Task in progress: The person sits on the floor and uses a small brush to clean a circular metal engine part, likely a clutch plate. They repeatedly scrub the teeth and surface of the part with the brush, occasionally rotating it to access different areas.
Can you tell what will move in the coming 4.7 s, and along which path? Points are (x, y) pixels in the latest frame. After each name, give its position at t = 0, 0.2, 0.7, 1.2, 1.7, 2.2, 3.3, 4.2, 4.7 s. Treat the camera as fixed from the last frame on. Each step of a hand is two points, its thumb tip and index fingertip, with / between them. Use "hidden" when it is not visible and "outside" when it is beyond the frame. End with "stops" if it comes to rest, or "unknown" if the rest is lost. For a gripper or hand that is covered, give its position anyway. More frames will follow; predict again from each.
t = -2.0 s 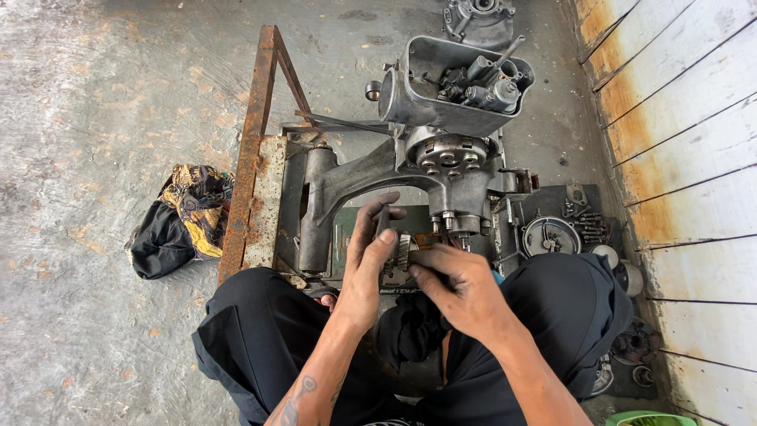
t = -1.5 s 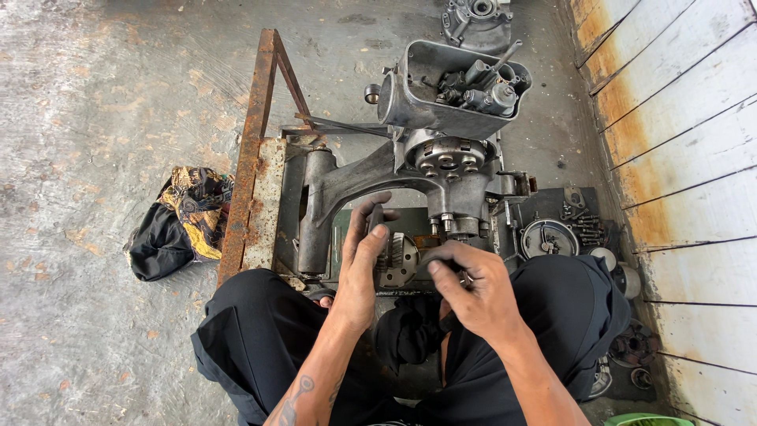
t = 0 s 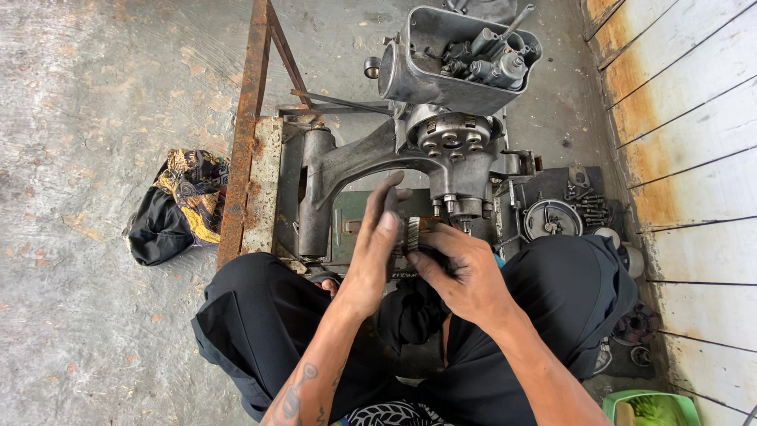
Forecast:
round metal clutch plate with gear hub: (397, 228) (407, 227) (388, 226) (371, 222) (386, 227) (379, 223) (383, 227) (379, 224) (399, 223)
small dark gray scrubbing tool: (420, 245) (436, 244) (433, 249) (433, 235) (419, 236) (418, 239) (415, 237) (412, 233) (419, 233)
left hand: (393, 213)/(399, 177) (424, 244)/(401, 173) (390, 227)/(390, 173) (369, 216)/(374, 170) (384, 222)/(387, 177) (373, 217)/(379, 174) (377, 217)/(387, 178) (371, 211)/(382, 174) (410, 241)/(393, 171)
right hand: (405, 250)/(406, 247) (418, 247)/(412, 244) (436, 248)/(421, 256) (445, 241)/(426, 239) (426, 241)/(407, 235) (424, 243)/(411, 246) (424, 238)/(408, 237) (421, 238)/(406, 232) (420, 246)/(416, 241)

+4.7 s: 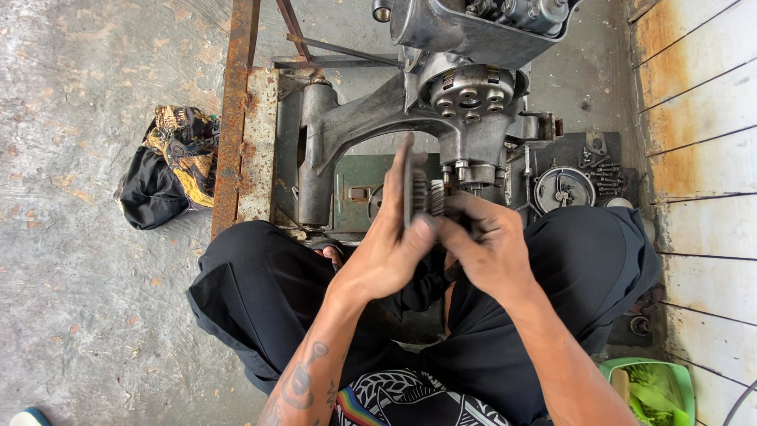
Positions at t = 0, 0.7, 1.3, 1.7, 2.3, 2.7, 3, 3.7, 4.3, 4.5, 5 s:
round metal clutch plate with gear hub: (414, 194) (400, 191) (379, 189) (403, 202) (425, 196) (425, 193) (442, 185) (408, 194) (380, 193) (405, 204) (400, 205)
small dark gray scrubbing tool: (433, 205) (442, 205) (454, 208) (433, 206) hidden hidden hidden (439, 195) (446, 202) (418, 218) (412, 215)
left hand: (427, 215)/(407, 134) (411, 191)/(407, 141) (360, 167)/(384, 137) (402, 189)/(407, 149) (402, 176)/(403, 162) (419, 183)/(416, 196) (398, 184)/(423, 182) (387, 172)/(398, 170) (366, 167)/(385, 175) (374, 173)/(393, 182) (373, 172)/(393, 184)
right hand: (433, 218)/(429, 213) (439, 209)/(437, 220) (462, 208)/(441, 216) (431, 207)/(427, 196) (474, 177)/(459, 182) (457, 181)/(446, 183) (472, 178)/(462, 191) (446, 192)/(440, 190) (457, 202)/(446, 215) (418, 219)/(406, 218) (416, 221)/(408, 206)

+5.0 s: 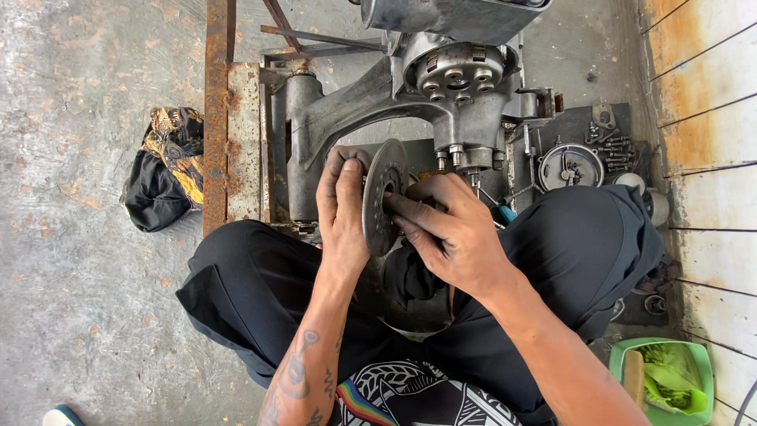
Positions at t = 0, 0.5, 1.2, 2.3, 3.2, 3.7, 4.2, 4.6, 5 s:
round metal clutch plate with gear hub: (383, 196) (394, 191) (380, 208) (370, 194) (383, 196) (365, 182) (419, 170) (405, 191) (393, 192)
small dark gray scrubbing tool: (393, 206) (510, 142) (389, 219) (415, 211) (415, 195) (421, 206) (455, 214) (421, 227) (410, 191)
left hand: (352, 164)/(375, 175) (362, 168)/(378, 173) (361, 167)/(375, 187) (330, 153)/(364, 170) (349, 150)/(372, 170) (332, 152)/(351, 162) (393, 159)/(394, 145) (384, 159)/(390, 173) (362, 162)/(381, 168)
right hand: (398, 212)/(388, 197) (519, 140)/(508, 143) (391, 223)/(387, 220) (421, 210)/(413, 205) (425, 199)/(416, 192) (432, 209)/(416, 216) (464, 199)/(451, 216) (423, 230)/(416, 245) (419, 195)/(413, 185)

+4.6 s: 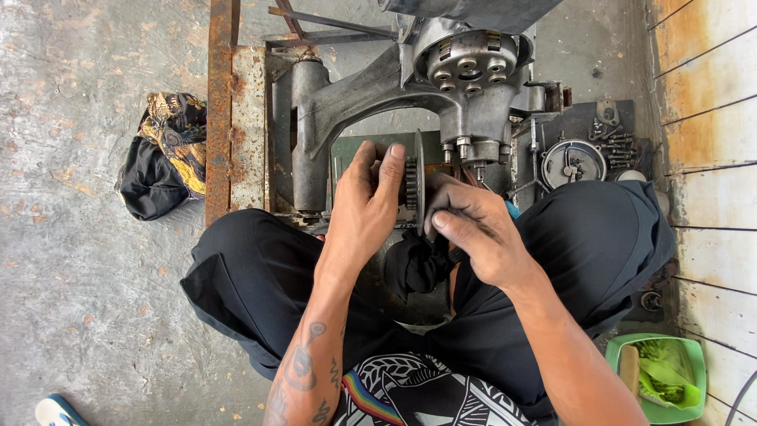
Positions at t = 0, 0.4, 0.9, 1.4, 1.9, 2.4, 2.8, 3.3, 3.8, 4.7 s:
round metal clutch plate with gear hub: (415, 183) (405, 184) (423, 182) (428, 160) (445, 171) (431, 177) (425, 184) (400, 175) (434, 190) (440, 170)
small dark gray scrubbing tool: (433, 220) (423, 183) (444, 171) (465, 160) (479, 152) (455, 160) (456, 159) (466, 182) (468, 174) (471, 159)
left hand: (396, 151)/(399, 165) (375, 153)/(393, 159) (396, 158)/(401, 157) (406, 156)/(408, 145) (418, 162)/(431, 150) (408, 155)/(419, 158) (404, 162)/(406, 165) (378, 152)/(388, 150) (413, 187)/(410, 173) (415, 168)/(409, 154)
right hand: (436, 224)/(426, 239) (431, 187)/(426, 177) (425, 184)/(422, 198) (463, 162)/(448, 168) (485, 150)/(471, 157) (462, 162)/(443, 169) (463, 159)/(454, 163) (477, 181)/(454, 196) (446, 173)/(434, 185) (479, 157)/(455, 167)

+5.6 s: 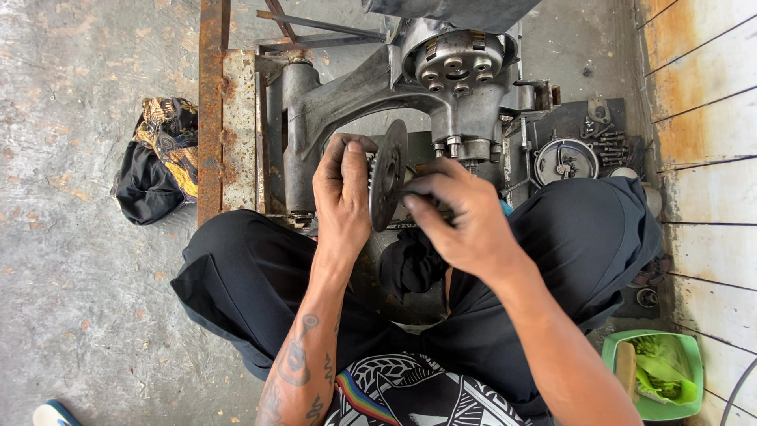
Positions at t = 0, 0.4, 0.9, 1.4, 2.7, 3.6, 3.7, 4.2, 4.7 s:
round metal clutch plate with gear hub: (387, 175) (377, 170) (406, 154) (407, 148) (391, 193) (394, 185) stops
small dark gray scrubbing tool: (403, 192) (423, 174) (448, 182) (437, 170) (426, 189) (420, 177) (419, 179) (414, 181) (412, 182)
left hand: (355, 147)/(377, 151) (343, 142)/(370, 150) (388, 144)/(381, 135) (423, 164)/(401, 145) (404, 217)/(382, 188) (405, 208)/(391, 181) stops
right hand: (405, 198)/(403, 199) (429, 180)/(421, 168) (460, 178)/(443, 180) (445, 171)/(432, 174) (439, 190)/(428, 196) (428, 175)/(418, 178) (426, 177)/(418, 180) (424, 179)/(416, 181) (418, 179)/(411, 181)

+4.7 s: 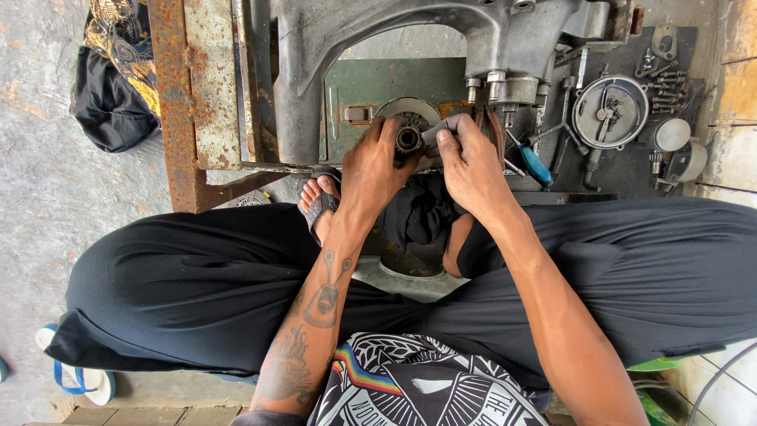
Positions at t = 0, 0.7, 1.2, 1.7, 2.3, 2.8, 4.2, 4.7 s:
round metal clutch plate with gear hub: (408, 133) (422, 145) (406, 153) (403, 138) (390, 133) (386, 131) (386, 139) (380, 136)
small dark gray scrubbing tool: (434, 134) (482, 102) (441, 161) (438, 147) (417, 156) (413, 153) (410, 159) (407, 167)
left hand: (414, 161)/(402, 124) (411, 142)/(403, 130) (381, 127)/(393, 148) (368, 125)/(369, 105) (344, 121)/(359, 102) (357, 111)/(378, 112) (369, 118)/(381, 123) (361, 118)/(374, 126)
right hand: (443, 131)/(433, 132) (496, 101)/(479, 102) (449, 166)/(447, 156) (450, 156)/(434, 136) (423, 167)/(415, 151) (420, 166)/(415, 154) (410, 178)/(414, 172) (406, 187)/(410, 180)

